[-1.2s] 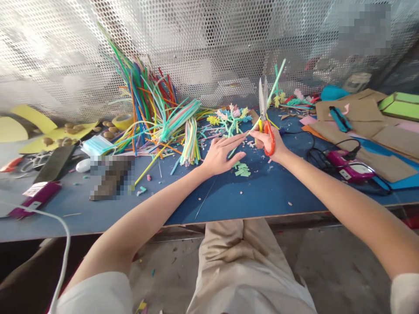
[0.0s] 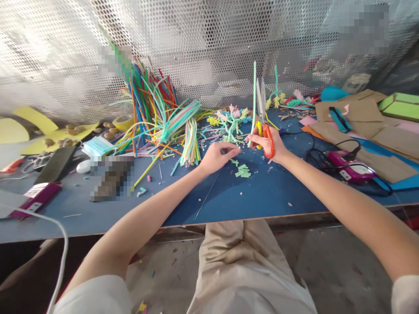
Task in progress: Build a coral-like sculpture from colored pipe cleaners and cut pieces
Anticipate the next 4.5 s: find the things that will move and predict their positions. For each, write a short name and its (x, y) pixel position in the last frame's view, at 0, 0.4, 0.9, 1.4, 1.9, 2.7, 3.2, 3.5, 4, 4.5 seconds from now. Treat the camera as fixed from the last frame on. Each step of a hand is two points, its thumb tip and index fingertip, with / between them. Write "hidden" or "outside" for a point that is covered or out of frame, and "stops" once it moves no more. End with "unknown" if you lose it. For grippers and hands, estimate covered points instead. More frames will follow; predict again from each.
orange-handled scissors: (264, 126) (257, 130) (253, 132) (253, 132) (253, 136) (261, 140) (256, 149) (255, 151) (255, 152) (259, 133)
long mint-green pipe cleaner: (254, 105) (248, 104) (247, 115) (246, 113) (244, 109) (218, 97) (257, 99) (253, 82) (251, 101) hidden
left hand: (241, 150)/(240, 153) (244, 149)/(242, 153) (245, 154)/(242, 153) (245, 155)/(245, 156) (246, 156)/(246, 158) (228, 137)/(230, 135) (236, 145)/(238, 146) (237, 145)/(238, 147) (239, 147)/(238, 150) (241, 151)/(241, 156)
right hand: (247, 136)/(253, 136) (241, 144)/(248, 141) (241, 146)/(249, 140) (242, 147)/(249, 140) (241, 148)/(248, 142) (254, 151)/(263, 142) (249, 159)/(252, 154) (247, 160)/(251, 155) (248, 161)/(255, 156) (250, 143)/(263, 140)

